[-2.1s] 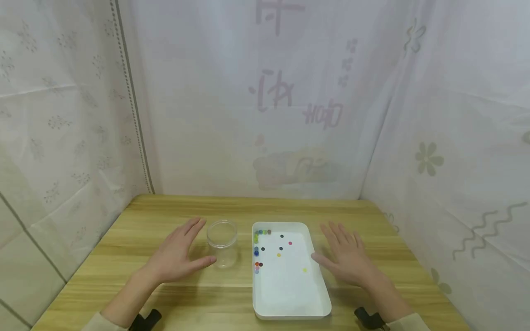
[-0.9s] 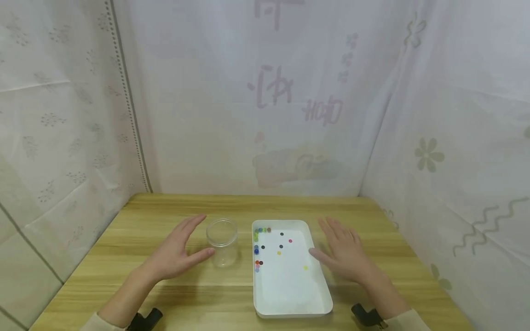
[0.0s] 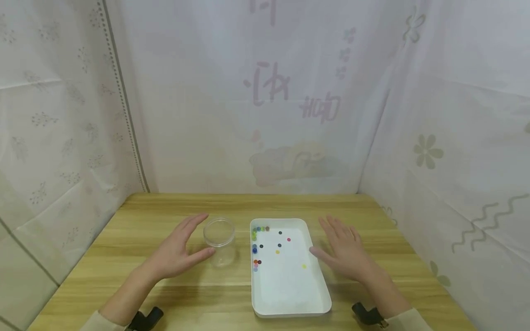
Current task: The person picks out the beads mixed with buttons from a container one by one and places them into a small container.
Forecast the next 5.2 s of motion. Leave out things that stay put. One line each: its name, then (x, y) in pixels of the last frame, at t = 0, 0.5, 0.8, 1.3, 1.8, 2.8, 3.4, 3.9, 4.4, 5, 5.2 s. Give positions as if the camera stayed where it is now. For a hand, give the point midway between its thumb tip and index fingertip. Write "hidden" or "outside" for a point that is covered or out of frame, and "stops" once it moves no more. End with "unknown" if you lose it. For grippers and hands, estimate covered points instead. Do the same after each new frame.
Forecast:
left hand: (219, 233) (229, 230) (231, 225) (237, 227) stops
right hand: (326, 233) (327, 234) (326, 234) (326, 235) (330, 233) (320, 220) (298, 213) (283, 218) (277, 221) (271, 228) (270, 231)

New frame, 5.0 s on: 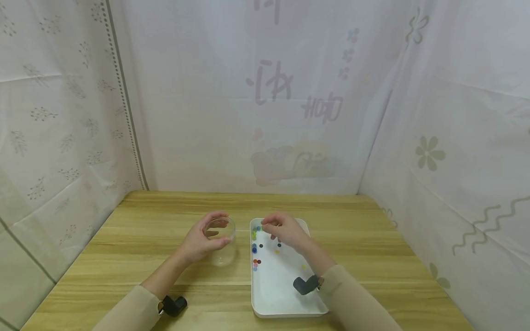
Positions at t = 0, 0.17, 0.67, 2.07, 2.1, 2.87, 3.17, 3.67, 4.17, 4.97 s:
light blue bead: (254, 246) (254, 246) (254, 246) (254, 246) (254, 246) (254, 243) (255, 238) (258, 228) (262, 223) (256, 218)
right hand: (271, 227) (270, 230) (267, 238) (264, 247) (264, 247) (263, 244) (263, 240) (267, 231) (271, 226) (264, 220)

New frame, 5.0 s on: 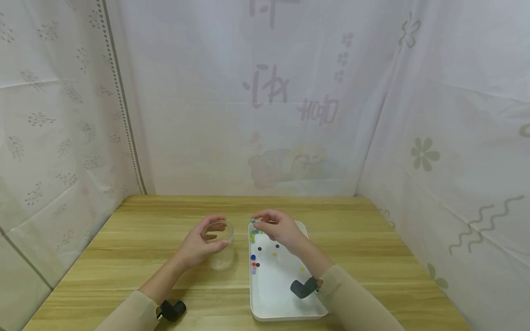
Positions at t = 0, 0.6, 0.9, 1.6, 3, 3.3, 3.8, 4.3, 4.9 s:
light blue bead: (253, 221) (245, 217) (237, 215) (227, 218) hidden hidden hidden hidden hidden
right hand: (262, 222) (254, 219) (246, 217) (234, 220) (225, 221) (228, 218) (239, 216) (251, 216) (259, 218)

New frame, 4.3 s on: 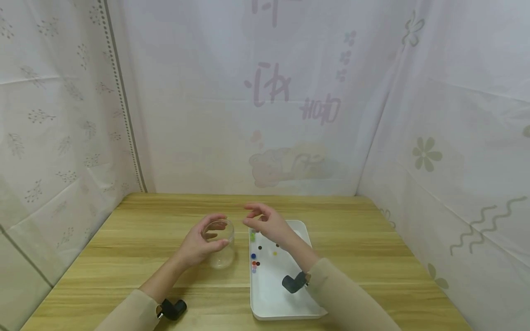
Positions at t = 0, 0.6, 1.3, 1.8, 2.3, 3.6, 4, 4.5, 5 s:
right hand: (252, 215) (260, 217) (268, 220) (265, 234) (264, 245) (263, 259) stops

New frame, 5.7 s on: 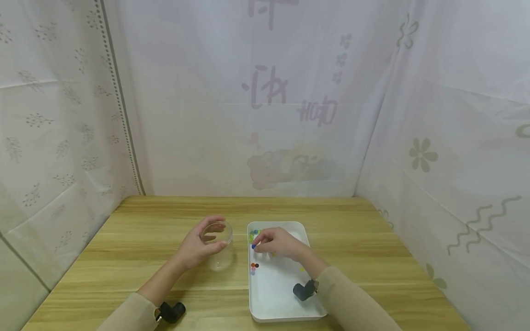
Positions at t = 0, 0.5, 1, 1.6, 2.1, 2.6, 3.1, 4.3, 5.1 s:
dark blue bead: (253, 246) (256, 236) (257, 231) (254, 225) (250, 220) (244, 215) (236, 214) (224, 212) (219, 217)
right hand: (263, 250) (265, 240) (265, 235) (263, 227) (259, 224) (253, 219) (245, 217) (233, 214) (227, 221)

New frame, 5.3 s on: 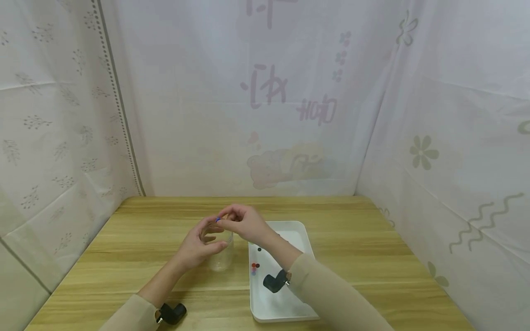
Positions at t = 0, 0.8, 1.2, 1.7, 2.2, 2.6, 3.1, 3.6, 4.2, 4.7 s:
right hand: (226, 221) (237, 214) (249, 212) (262, 212) (272, 213) (274, 216) (270, 222) (264, 227) (261, 236) (261, 242)

